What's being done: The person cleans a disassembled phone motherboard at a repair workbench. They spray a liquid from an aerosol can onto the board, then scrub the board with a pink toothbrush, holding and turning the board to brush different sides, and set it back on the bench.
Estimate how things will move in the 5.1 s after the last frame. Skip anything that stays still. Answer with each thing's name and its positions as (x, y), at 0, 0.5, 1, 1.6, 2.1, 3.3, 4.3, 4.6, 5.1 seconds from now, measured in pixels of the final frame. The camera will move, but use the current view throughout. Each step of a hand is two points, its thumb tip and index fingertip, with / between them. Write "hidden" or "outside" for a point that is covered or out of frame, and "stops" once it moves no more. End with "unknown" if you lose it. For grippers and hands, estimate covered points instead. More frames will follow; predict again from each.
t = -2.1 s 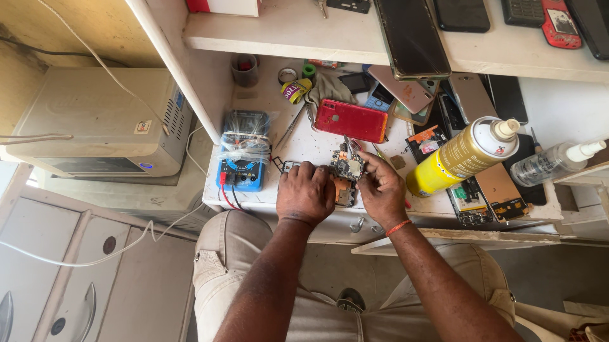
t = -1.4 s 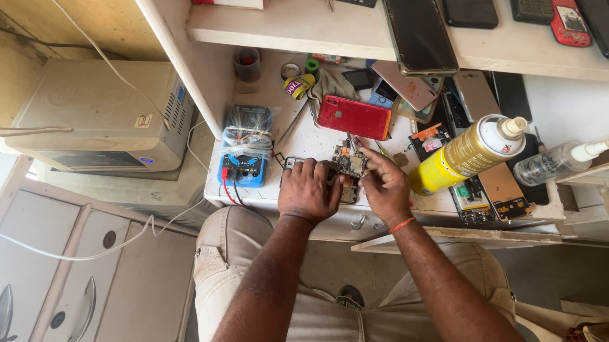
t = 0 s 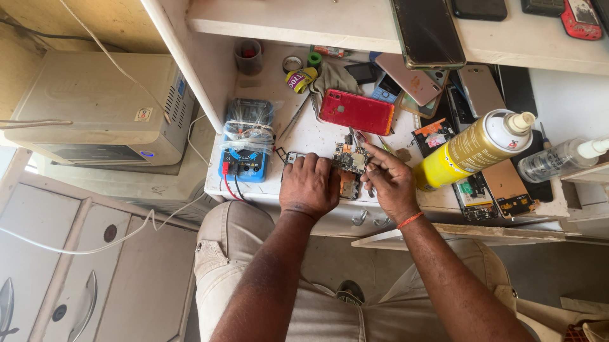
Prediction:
left hand: (336, 173)/(326, 167) (345, 174)/(322, 169) (343, 172)/(324, 167) (338, 172)/(327, 164) (340, 173)/(327, 164) (338, 169)/(326, 169) (338, 173)/(327, 169) (336, 175)/(331, 165) (332, 176)/(334, 155)
right hand: (367, 168)/(364, 145) (365, 168)/(365, 146) (365, 169)/(364, 146) (354, 178)/(365, 145) (353, 175)/(365, 143) (350, 179)/(362, 151) (354, 174)/(364, 144) (356, 173)/(367, 141) (364, 173)/(371, 140)

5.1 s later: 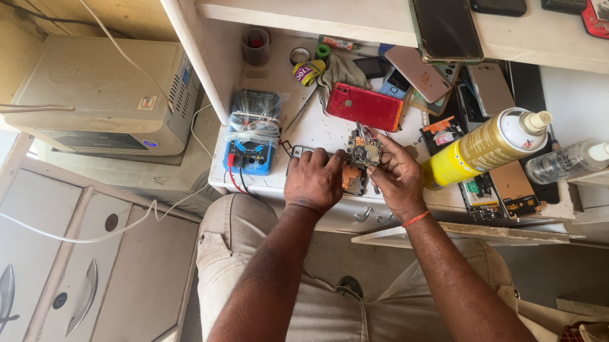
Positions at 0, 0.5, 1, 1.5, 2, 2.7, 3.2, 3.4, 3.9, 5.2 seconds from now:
phone motherboard: (364, 150) (364, 150) (362, 149) (354, 156) (337, 157) (328, 155) (333, 143) stops
pink toothbrush: hidden hidden hidden hidden (395, 169) (387, 162) (390, 160) (390, 150) (357, 167) (349, 169)
left hand: (338, 171)/(341, 151) (339, 169)/(342, 146) (339, 170)/(342, 145) (324, 151)/(348, 156) (312, 149)/(341, 140) (291, 145)/(332, 130) (306, 125)/(340, 116) (308, 126)/(341, 118) (312, 128)/(344, 120) (314, 129)/(344, 120)
right hand: (370, 170)/(378, 136) (369, 167)/(378, 135) (367, 168)/(377, 137) (361, 178)/(372, 140) (395, 182)/(401, 159) (397, 179)/(395, 169) (395, 173)/(398, 170) (397, 170)/(401, 166) (365, 193)/(365, 171) (365, 199)/(356, 177)

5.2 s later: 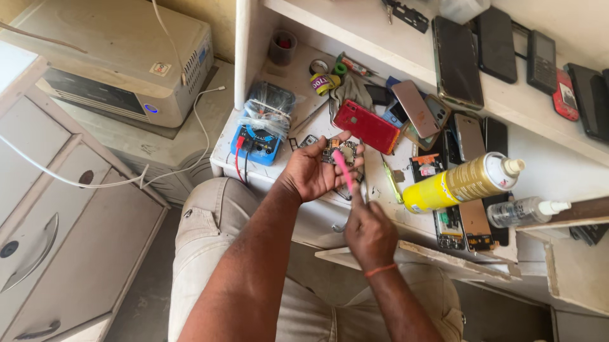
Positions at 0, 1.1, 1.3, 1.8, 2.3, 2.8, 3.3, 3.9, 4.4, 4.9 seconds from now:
pink toothbrush: (347, 177) (340, 178) (343, 183) (343, 192) (377, 171) (362, 168) (358, 161) (363, 171) (366, 173) (369, 174)
left hand: (323, 134)/(352, 133) (321, 134)/(350, 133) (326, 136)/(352, 137) (324, 137)/(351, 138) (324, 138)/(355, 142) (324, 134)/(351, 145) (321, 134)/(347, 142) (326, 137)/(352, 144) stops
right hand: (356, 207)/(352, 186) (349, 210)/(346, 187) (353, 210)/(349, 187) (352, 223)/(351, 199) (375, 199)/(380, 178) (365, 201)/(364, 177) (361, 195)/(362, 170) (368, 204)/(366, 182) (372, 203)/(371, 182) (380, 201)/(376, 181)

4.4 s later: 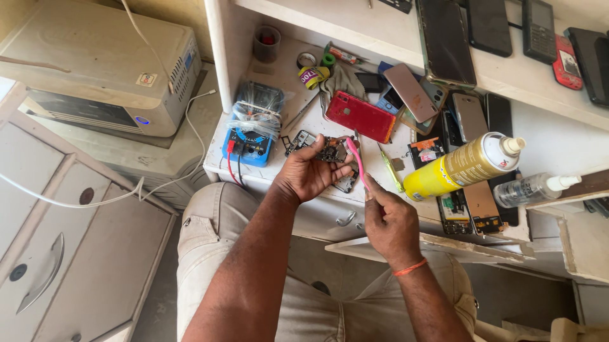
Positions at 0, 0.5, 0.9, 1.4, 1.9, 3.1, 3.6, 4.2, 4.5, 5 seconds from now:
pink toothbrush: (361, 165) (364, 166) (372, 159) (366, 163) (361, 168) (354, 176) (341, 183) (335, 177) stops
right hand: (370, 195)/(367, 174) (378, 193)/(372, 172) (382, 188)/(379, 166) (380, 192)/(371, 169) (373, 195)/(366, 176) (360, 209)/(357, 185) (350, 213)/(349, 185) (346, 209)/(342, 179) (351, 214)/(343, 181) (351, 209)/(340, 180)

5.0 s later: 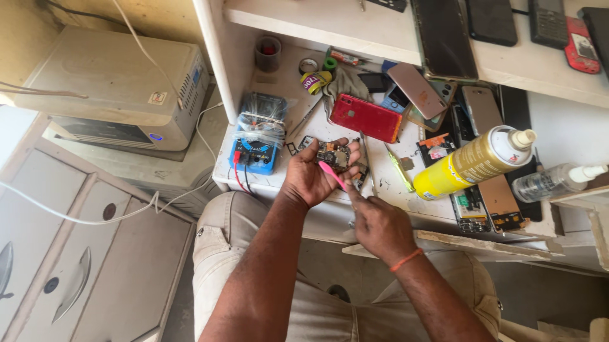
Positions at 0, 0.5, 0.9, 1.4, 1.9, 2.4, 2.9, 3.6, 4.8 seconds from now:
pink toothbrush: (339, 181) (343, 180) (349, 180) (344, 184) (352, 184) (367, 172) (351, 171) (357, 188) (335, 169)
right hand: (360, 212)/(346, 183) (359, 212)/(348, 181) (363, 212)/(355, 179) (356, 217)/(350, 184) (363, 216)/(358, 185) (374, 200)/(369, 174) (364, 202)/(359, 173) (364, 222)/(362, 192) (347, 199)/(343, 171)

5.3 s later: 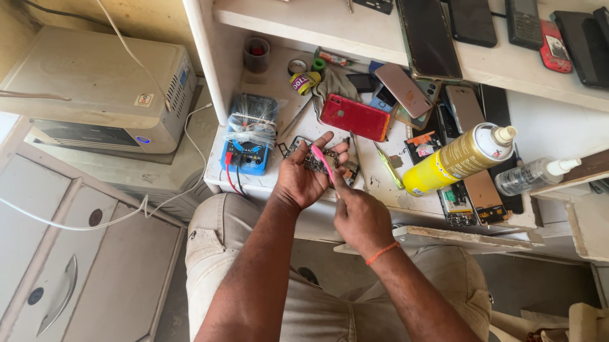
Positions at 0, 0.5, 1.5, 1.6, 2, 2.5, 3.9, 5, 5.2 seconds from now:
pink toothbrush: (328, 170) (356, 173) (356, 173) (356, 171) (359, 172) (360, 172) (357, 176) stops
left hand: (301, 139)/(332, 135) (305, 138)/(337, 138) (303, 134)/(336, 136) (305, 134)/(337, 136) (307, 135)/(335, 139) (310, 136)/(336, 143) (308, 137)/(325, 153) stops
right hand: (340, 200)/(336, 173) (361, 203)/(360, 176) (363, 198)/(361, 174) (361, 196)/(360, 174) (369, 198)/(362, 174) (371, 195)/(363, 173) (373, 200)/(360, 177) (376, 204)/(363, 181) (379, 204)/(363, 179)

